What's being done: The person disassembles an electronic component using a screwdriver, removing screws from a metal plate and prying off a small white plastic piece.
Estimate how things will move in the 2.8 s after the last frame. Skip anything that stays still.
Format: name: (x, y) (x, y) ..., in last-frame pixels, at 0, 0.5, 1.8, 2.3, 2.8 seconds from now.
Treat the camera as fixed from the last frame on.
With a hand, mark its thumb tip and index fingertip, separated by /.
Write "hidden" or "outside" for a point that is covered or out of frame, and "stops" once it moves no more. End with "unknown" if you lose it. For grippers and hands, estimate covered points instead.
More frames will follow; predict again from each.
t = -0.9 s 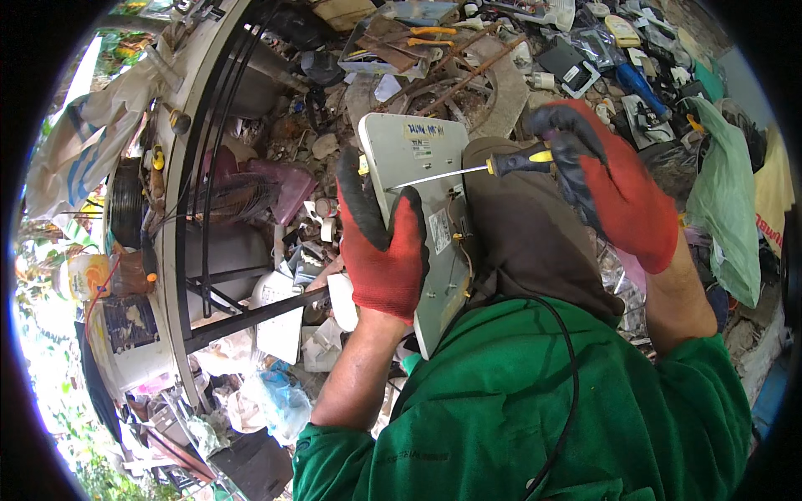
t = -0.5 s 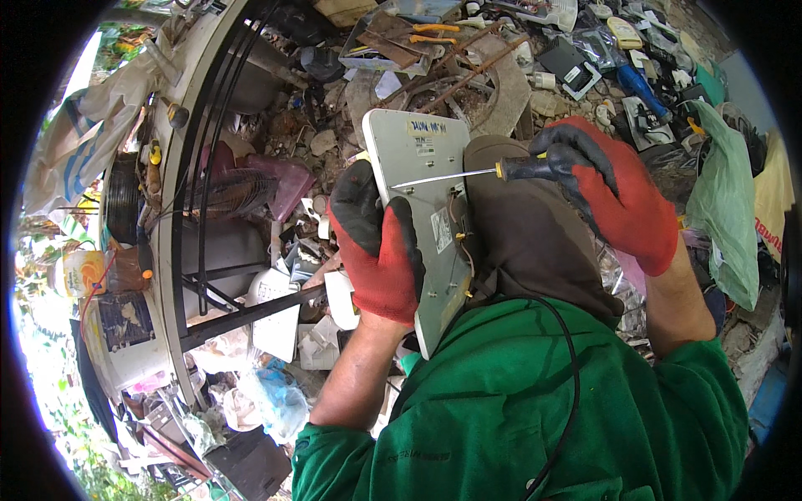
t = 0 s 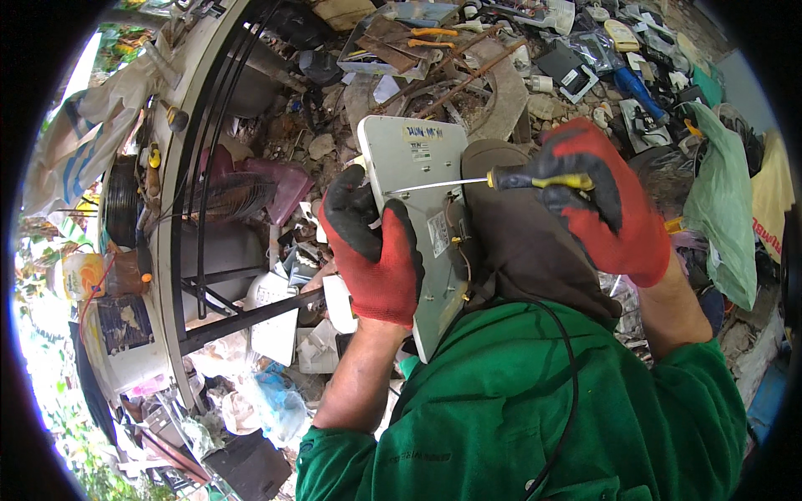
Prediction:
black and yellow screwdriver: (495, 179) (495, 168) (477, 169) (463, 167) (449, 167)
left hand: (389, 208)/(348, 176) (391, 208)/(373, 182) (383, 208)/(375, 186) (364, 206)/(359, 188) (359, 209)/(353, 189)
right hand: (574, 190)/(552, 144) (572, 180)/(551, 130) (550, 177)/(533, 129) (525, 183)/(503, 147) (508, 182)/(482, 135)

